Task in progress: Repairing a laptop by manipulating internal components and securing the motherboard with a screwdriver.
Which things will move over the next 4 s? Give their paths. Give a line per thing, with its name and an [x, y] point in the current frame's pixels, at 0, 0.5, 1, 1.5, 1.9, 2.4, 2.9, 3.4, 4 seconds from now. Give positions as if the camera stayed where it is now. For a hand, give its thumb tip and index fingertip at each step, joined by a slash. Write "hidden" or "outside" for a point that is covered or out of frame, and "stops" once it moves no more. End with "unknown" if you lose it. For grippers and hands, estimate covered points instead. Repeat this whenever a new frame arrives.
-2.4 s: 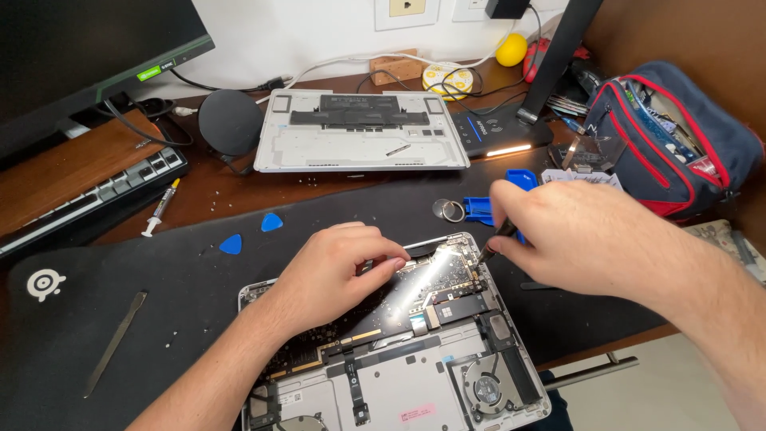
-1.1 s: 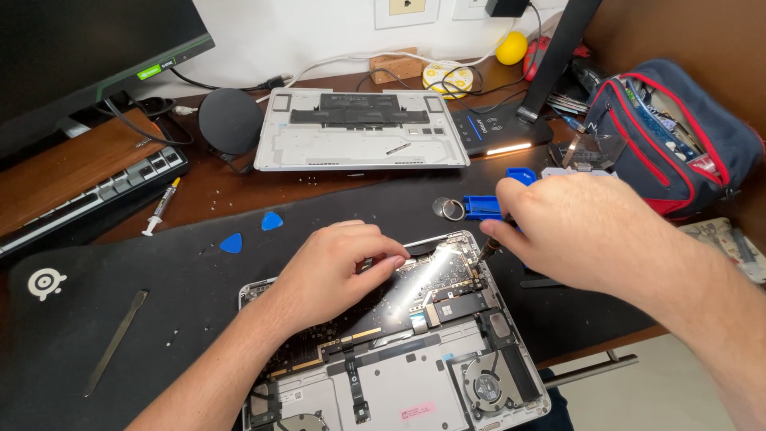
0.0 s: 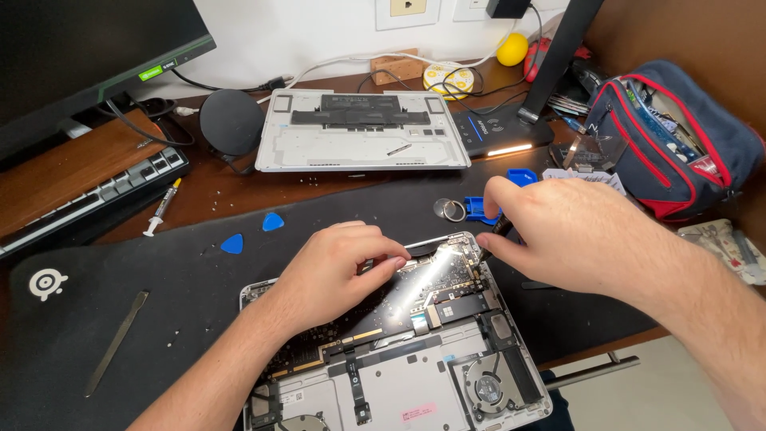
black precision screwdriver: [498, 232] [492, 245] [496, 241] [493, 246] [522, 208] [660, 394] [547, 414] [548, 410] [544, 404]
left hand: [400, 261]/[406, 263] [399, 261]/[407, 263] [399, 260]/[407, 262] [400, 260]/[406, 263] [402, 258]/[408, 261] [472, 347]/[456, 326] outside/[486, 384] outside/[509, 364] outside/[552, 412]
right hand: [485, 236]/[516, 224] [476, 224]/[527, 226] [480, 233]/[534, 231] [478, 235]/[516, 229] [498, 212]/[517, 209] [639, 362]/[623, 383] [505, 417]/[503, 408] [509, 409]/[499, 378] [509, 403]/[489, 377]

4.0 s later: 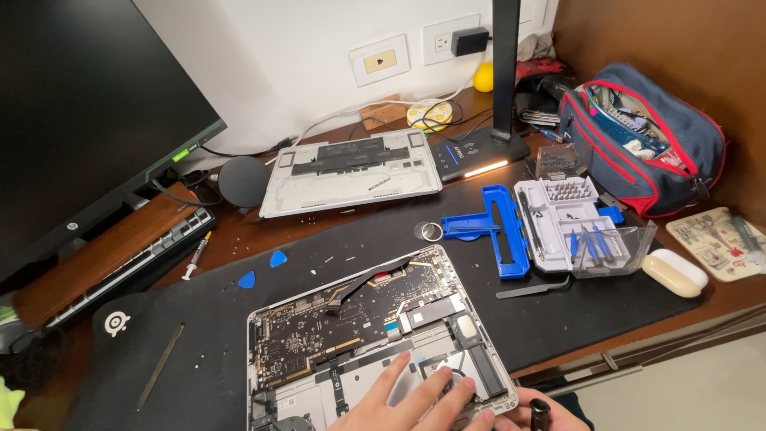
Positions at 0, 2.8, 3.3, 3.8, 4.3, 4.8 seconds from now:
black precision screwdriver: [540, 414] hidden hidden [540, 402] [534, 398] [531, 274]
silver laptop with exposed motherboard: [376, 347] [340, 280] [341, 280] [341, 281] stops
left hand: outside/[488, 403] [304, 177]/[317, 162] [299, 150]/[308, 136] [296, 154]/[307, 135] [301, 144]/[310, 128] [306, 143]/[316, 131]

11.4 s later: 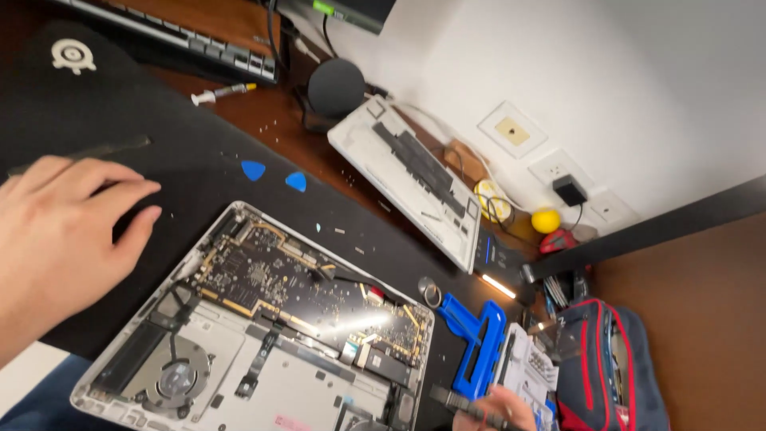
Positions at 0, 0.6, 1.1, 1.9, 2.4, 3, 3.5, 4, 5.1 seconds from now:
black precision screwdriver: [469, 408] [501, 398] [542, 423] outside outside outside outside outside outside
small thin metal bracket: [431, 217] [431, 217] [431, 217] [431, 217] [439, 218] [450, 221] [462, 333] hidden [462, 397]
left hand: [148, 204]/[151, 192] [157, 208]/[166, 190] [401, 357]/[410, 330] [444, 369]/[433, 345] [454, 259]/[442, 259] [436, 214]/[437, 216] [479, 346]/[488, 335] [460, 334]/[466, 344] [498, 375]/[486, 374]
right hand: [494, 429]/[498, 401] outside/[503, 396] outside/[542, 414] outside outside outside outside outside [522, 423]/[510, 425]

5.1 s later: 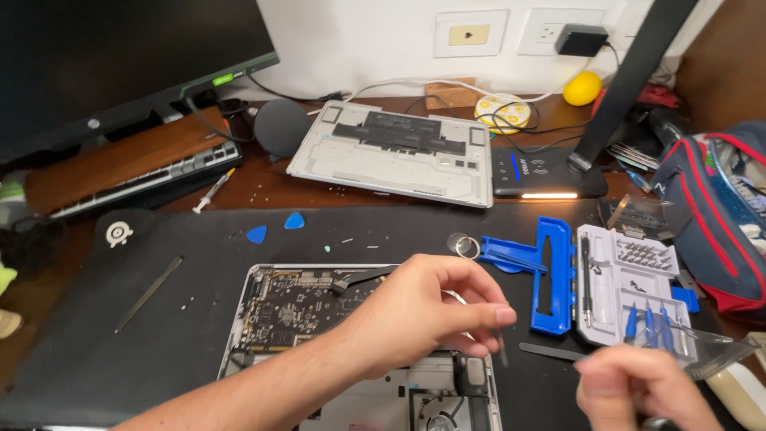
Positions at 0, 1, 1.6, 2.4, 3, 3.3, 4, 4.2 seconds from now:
black precision screwdriver: [652, 423] [520, 328] [511, 319] [505, 332] [504, 334] [502, 334] [494, 330] [492, 331]
small thin metal bracket: [502, 347] [466, 311] [460, 308] [449, 297] stops
left hand: [514, 312]/[505, 316] [329, 199]/[339, 206] [333, 212]/[340, 217] stops
right hand: [576, 350]/[566, 357] [490, 327]/[492, 342] [492, 318]/[487, 320] [481, 320]/[468, 301] [486, 321]/[471, 303] [479, 316]/[473, 306] [470, 316]/[467, 295] [476, 318]/[469, 293]

